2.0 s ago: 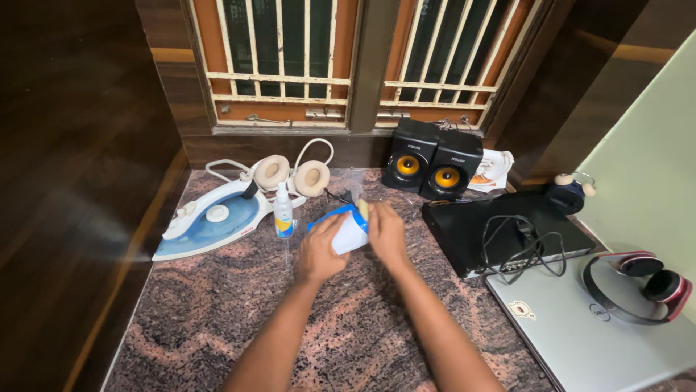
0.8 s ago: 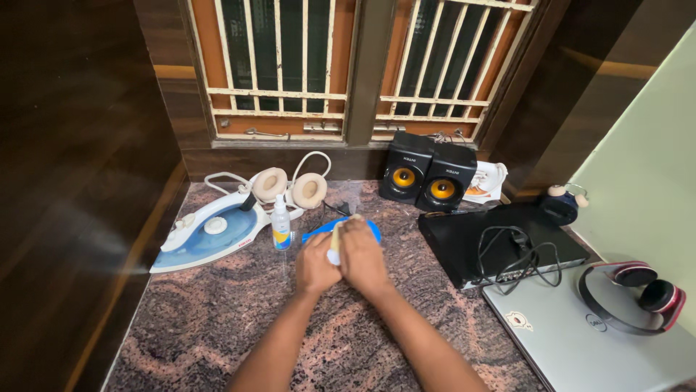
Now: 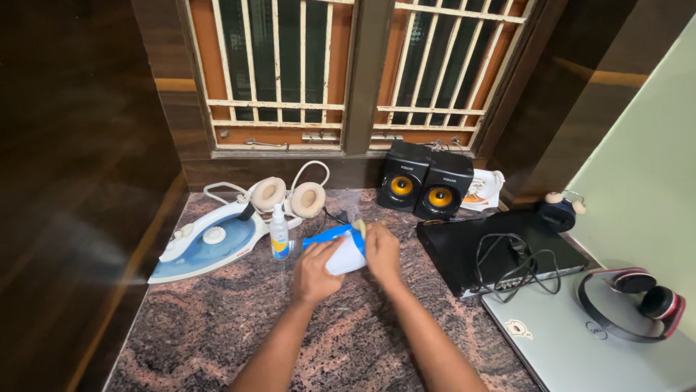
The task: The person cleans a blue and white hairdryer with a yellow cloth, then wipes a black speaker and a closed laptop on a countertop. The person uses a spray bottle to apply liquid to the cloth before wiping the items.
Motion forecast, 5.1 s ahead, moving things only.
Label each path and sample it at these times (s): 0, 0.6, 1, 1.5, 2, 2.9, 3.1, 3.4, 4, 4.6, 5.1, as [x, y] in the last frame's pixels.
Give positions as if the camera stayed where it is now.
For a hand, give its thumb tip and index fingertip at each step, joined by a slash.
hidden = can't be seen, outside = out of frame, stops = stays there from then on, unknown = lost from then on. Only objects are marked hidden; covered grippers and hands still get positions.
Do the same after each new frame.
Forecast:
blue and white hairdryer: [345, 249] [350, 249] [332, 245] [329, 249] [340, 252] [352, 244] [354, 246] [351, 241] [339, 240] [328, 240] [315, 235]
yellow cloth: [360, 228] [362, 227] [337, 232] [334, 235] [348, 223] [376, 221] [375, 222] [373, 224] [374, 219] [337, 231] [335, 247]
left hand: [340, 266]/[342, 238] [348, 270]/[349, 229] [353, 250]/[331, 224] [350, 258]/[331, 230] [352, 270]/[338, 230] [356, 256]/[339, 230] [356, 260]/[341, 233] [343, 248]/[337, 232] [336, 239]/[334, 222] [323, 238]/[335, 229] [299, 227]/[321, 221]
right hand: [371, 229]/[368, 232] [374, 231]/[363, 230] [347, 238]/[340, 221] [343, 239]/[337, 222] [361, 223]/[353, 226] [386, 221]/[371, 225] [386, 225]/[375, 221] [381, 224]/[368, 220] [384, 217]/[380, 216] [342, 243]/[332, 224] [340, 260]/[329, 249]

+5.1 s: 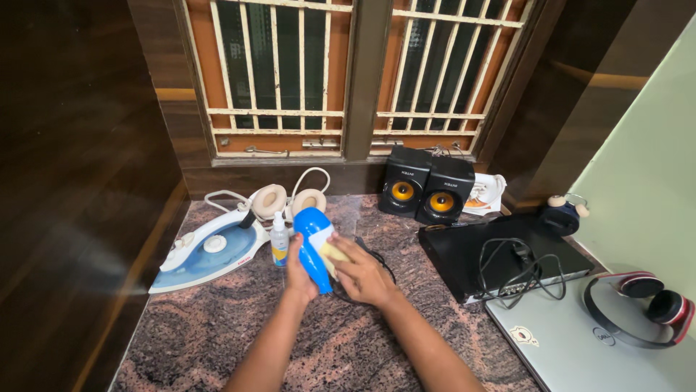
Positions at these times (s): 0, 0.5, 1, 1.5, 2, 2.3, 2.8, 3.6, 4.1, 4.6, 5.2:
blue and white hairdryer: [314, 244] [320, 241] [328, 234] [334, 240] [334, 246] [347, 252] [344, 263] [344, 269] [336, 271] [353, 271] [344, 269]
yellow cloth: [334, 256] [338, 243] [346, 243] [362, 228] [340, 236] [367, 225] [348, 231] [351, 238] [338, 236] [355, 239] [345, 233]
left hand: [298, 236]/[320, 230] [303, 233]/[326, 228] [308, 235]/[323, 231] [312, 234]/[322, 237] [316, 234]/[320, 238] [329, 237]/[330, 246] [335, 241]/[333, 246] [343, 248]/[340, 248] [336, 244]/[332, 243] [349, 254]/[345, 252] [339, 248]/[335, 250]
right hand: [340, 270]/[328, 259] [340, 263]/[330, 248] [344, 247]/[351, 223] [365, 234]/[364, 235] [336, 246]/[357, 219] [374, 228]/[352, 239] [348, 235]/[353, 223] [353, 235]/[352, 238] [344, 246]/[351, 233] [363, 231]/[354, 238] [359, 229]/[356, 241]

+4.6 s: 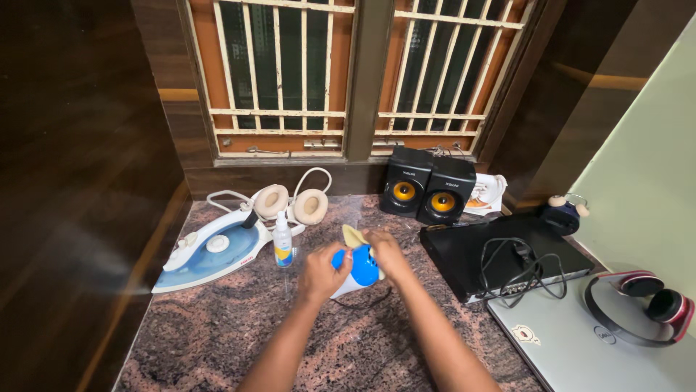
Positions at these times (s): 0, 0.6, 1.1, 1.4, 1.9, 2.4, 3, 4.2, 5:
blue and white hairdryer: [355, 270] [345, 268] [347, 264] [342, 254] [354, 244] [338, 243] [336, 247] [326, 244] [320, 244]
yellow cloth: [356, 237] [346, 232] [350, 233] [357, 230] [375, 225] [355, 224] [345, 234] [329, 280] [358, 268]
left hand: [350, 252]/[346, 250] [340, 247]/[336, 248] [332, 247]/[332, 248] [319, 236]/[322, 238] [358, 246]/[343, 221] [347, 245]/[329, 222] [332, 237]/[327, 222] [317, 232]/[312, 226] [322, 232]/[310, 228]
right hand: [364, 229]/[355, 237] [360, 228]/[357, 239] [359, 235]/[345, 244] [347, 245]/[352, 227] [368, 236]/[373, 230] [359, 242]/[359, 223] [354, 253]/[345, 234] [344, 289]/[330, 276] [364, 269]/[357, 265]

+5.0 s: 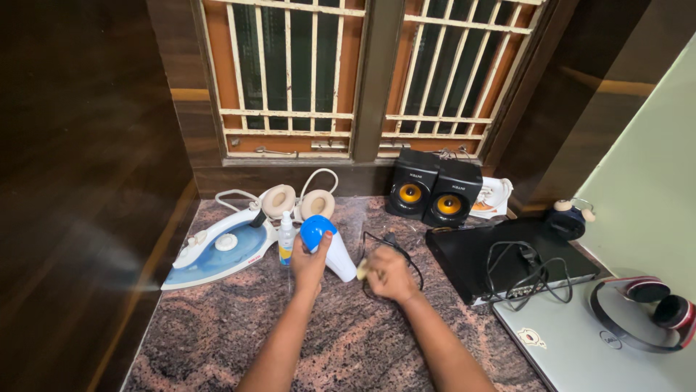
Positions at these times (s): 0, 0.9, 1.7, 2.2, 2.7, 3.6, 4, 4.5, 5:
blue and white hairdryer: [326, 245] [332, 252] [333, 256] [330, 255] [332, 256] [332, 262] [338, 268] [331, 267] [331, 266]
yellow cloth: [363, 269] [344, 279] [366, 265] [334, 267] [335, 267] [351, 278] [356, 255] [347, 262] [349, 259]
left hand: [328, 233]/[316, 228] [318, 236]/[319, 233] [337, 243]/[318, 234] [320, 236]/[319, 237] [320, 237]/[319, 241] [321, 237]/[323, 230] [330, 244]/[341, 237] [313, 237]/[335, 245] [313, 237]/[336, 242]
right hand: [370, 270]/[363, 267] [347, 280]/[342, 279] [362, 261]/[357, 254] [342, 274]/[337, 270] [347, 275]/[339, 270] [344, 263]/[342, 261] [359, 244]/[354, 239] [351, 261]/[346, 257] [352, 258]/[346, 255]

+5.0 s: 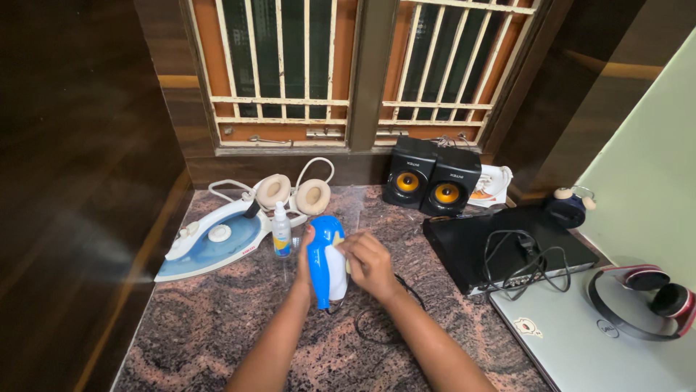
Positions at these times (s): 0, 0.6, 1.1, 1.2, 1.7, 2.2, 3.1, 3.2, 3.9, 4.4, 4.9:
blue and white hairdryer: [326, 257] [330, 258] [324, 254] [328, 259] [349, 274] [346, 271] [347, 256] [346, 254] [339, 237] [330, 234] [331, 234]
yellow cloth: [344, 250] [348, 238] [327, 225] [329, 221] [353, 234] [371, 243] [339, 234] [343, 228] [394, 241] [418, 252] [418, 252]
left hand: [308, 228]/[331, 233] [313, 226]/[339, 231] [306, 225]/[334, 224] [316, 228]/[338, 223] [343, 245]/[352, 234] [340, 236]/[341, 214] [353, 254]/[343, 235] [353, 252]/[345, 229] [345, 243]/[332, 232] [338, 235]/[324, 225] [338, 236]/[327, 228]
right hand: [347, 250]/[340, 246] [351, 240]/[346, 236] [336, 254]/[328, 233] [336, 251]/[330, 225] [361, 223]/[350, 237] [349, 236]/[351, 231] [352, 243]/[343, 242] [357, 237]/[346, 234] [395, 240]/[393, 235] [374, 278]/[388, 259] [384, 264]/[390, 256]

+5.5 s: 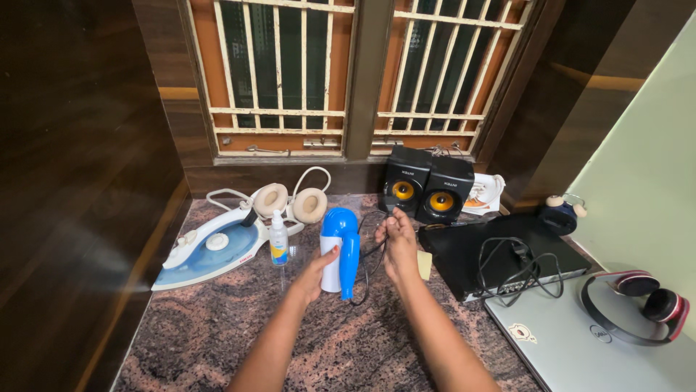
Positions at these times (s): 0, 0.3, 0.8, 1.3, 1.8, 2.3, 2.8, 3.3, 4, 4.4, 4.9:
blue and white hairdryer: [339, 247] [339, 248] [317, 233] [315, 230] [318, 233] [333, 237] [338, 238] [335, 240] [345, 242] stops
left hand: [337, 249]/[343, 242] [336, 249]/[344, 245] [317, 236]/[320, 224] [321, 236]/[313, 221] [320, 235]/[319, 223] [342, 239]/[337, 234] [347, 249]/[323, 235] [345, 243]/[331, 238] [346, 242]/[345, 243] [343, 241]/[344, 240] [341, 240]/[342, 237]
right hand: [389, 219]/[389, 209] [406, 214]/[408, 205] [376, 232]/[371, 227] [368, 232]/[331, 240] [354, 242]/[339, 248] [363, 239]/[364, 227] [347, 245]/[357, 229] [367, 246]/[367, 241] [376, 231]/[357, 243] [377, 227]/[358, 246] [374, 229]/[358, 232]

